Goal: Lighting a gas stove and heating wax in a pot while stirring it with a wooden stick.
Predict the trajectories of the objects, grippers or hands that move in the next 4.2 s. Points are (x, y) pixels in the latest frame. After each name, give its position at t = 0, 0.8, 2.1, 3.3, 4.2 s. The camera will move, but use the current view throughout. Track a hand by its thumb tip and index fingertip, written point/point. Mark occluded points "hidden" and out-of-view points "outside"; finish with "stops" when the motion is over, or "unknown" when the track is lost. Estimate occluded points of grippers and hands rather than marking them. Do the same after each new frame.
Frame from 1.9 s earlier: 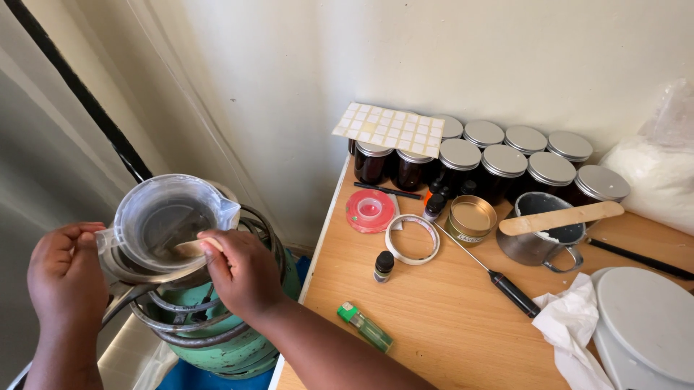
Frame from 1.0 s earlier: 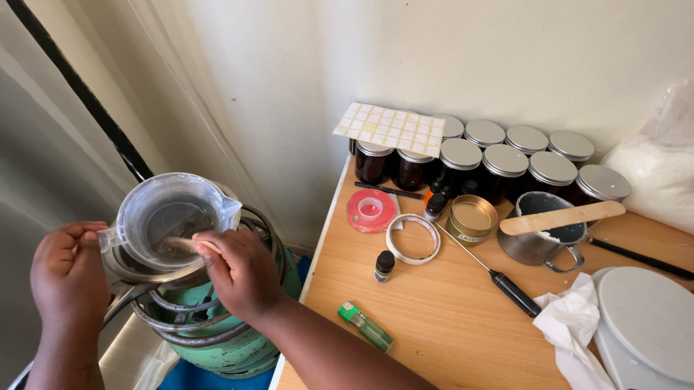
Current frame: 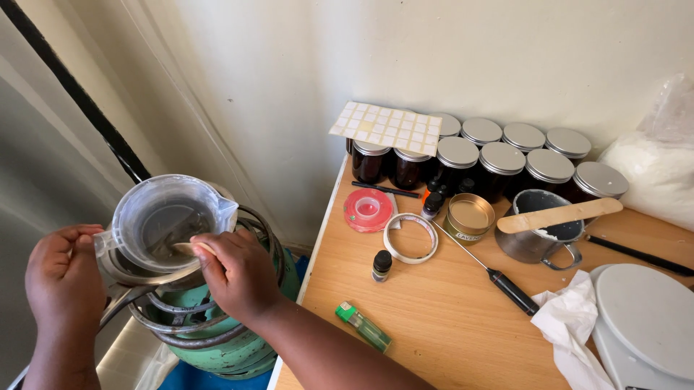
wooden stirring stick: (192, 249) (187, 231) (190, 248) (200, 225) (205, 234)
left hand: (84, 241)/(99, 237) (85, 241)/(97, 237) (87, 240)/(100, 235) (87, 241)/(100, 236) (85, 292)/(58, 281)
right hand: (200, 250)/(194, 241) (201, 247)/(192, 234) (199, 250)/(193, 240) (214, 240)/(202, 229) (218, 240)/(211, 228)

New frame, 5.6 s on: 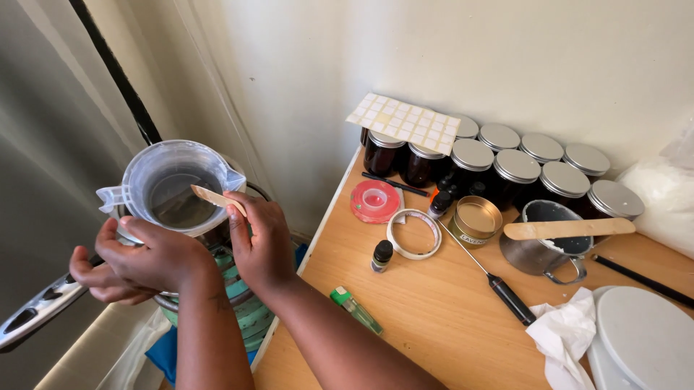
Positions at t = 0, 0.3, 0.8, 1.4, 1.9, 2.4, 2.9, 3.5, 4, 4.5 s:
clear plastic measuring jug: (178, 190) (178, 190) (178, 189) (191, 176) (190, 179) (182, 175) (190, 176) stops
wooden stirring stick: (218, 199) (215, 198) (218, 198) (220, 198) (225, 205) (233, 202) (236, 194) (231, 202) (216, 202) (230, 197)
left hand: (120, 224)/(123, 225) (121, 218)/(98, 213) (127, 237)/(90, 192) (137, 216)/(122, 183) (144, 229)/(130, 191) (124, 205)/(132, 210) (143, 222)/(134, 189) (137, 233)/(129, 193) stops

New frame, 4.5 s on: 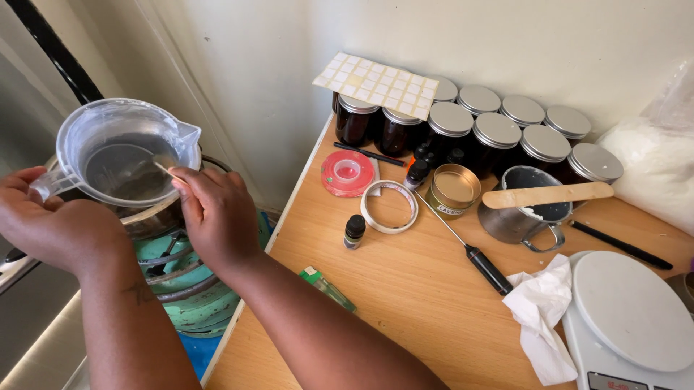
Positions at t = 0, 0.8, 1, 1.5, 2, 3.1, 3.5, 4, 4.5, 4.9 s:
wooden stirring stick: (169, 172) (149, 189) (155, 168) (166, 175) (161, 185) (152, 188) (172, 172) (166, 180) (158, 186) (173, 172)
right hand: (181, 183)/(172, 172) (166, 194)/(154, 181) (176, 191)/(154, 167) (179, 185)/(163, 170) (176, 187)/(164, 172) (169, 191)/(161, 176) (182, 182)/(173, 168) (179, 187)/(171, 174) (174, 189)/(165, 177) (182, 181)/(174, 169)

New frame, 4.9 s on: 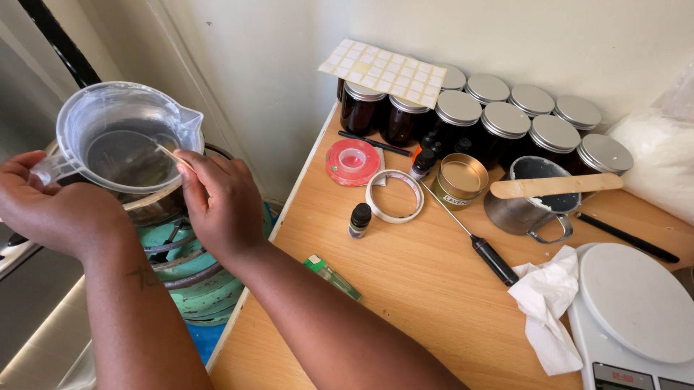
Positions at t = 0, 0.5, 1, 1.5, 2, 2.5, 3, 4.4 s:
wooden stirring stick: (175, 158) (168, 157) (165, 164) (165, 169) (158, 155) (163, 154) stops

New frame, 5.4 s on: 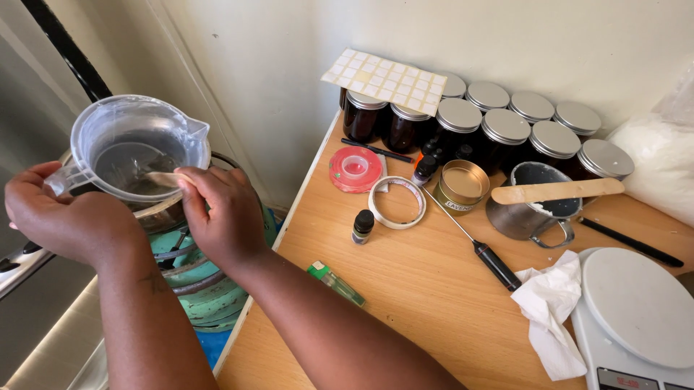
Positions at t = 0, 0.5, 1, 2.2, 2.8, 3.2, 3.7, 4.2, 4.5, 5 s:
wooden stirring stick: (167, 179) (161, 181) (169, 164) (157, 175) (160, 179) (173, 167) (163, 180) (158, 174) (152, 177) (170, 163)

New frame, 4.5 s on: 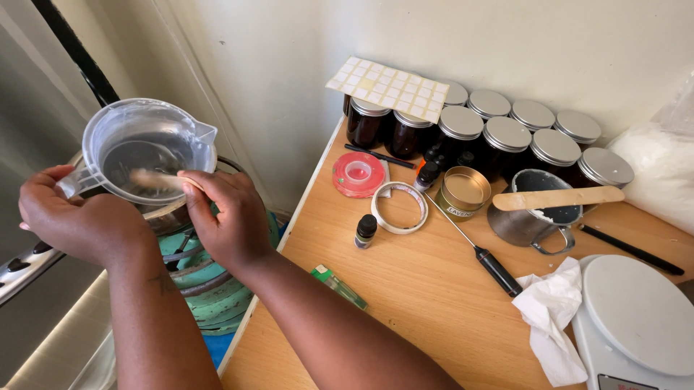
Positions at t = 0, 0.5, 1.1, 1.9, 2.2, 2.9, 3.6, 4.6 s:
wooden stirring stick: (163, 180) (180, 166) (174, 167) (183, 166) (183, 170) (173, 172) (175, 182) (181, 167)

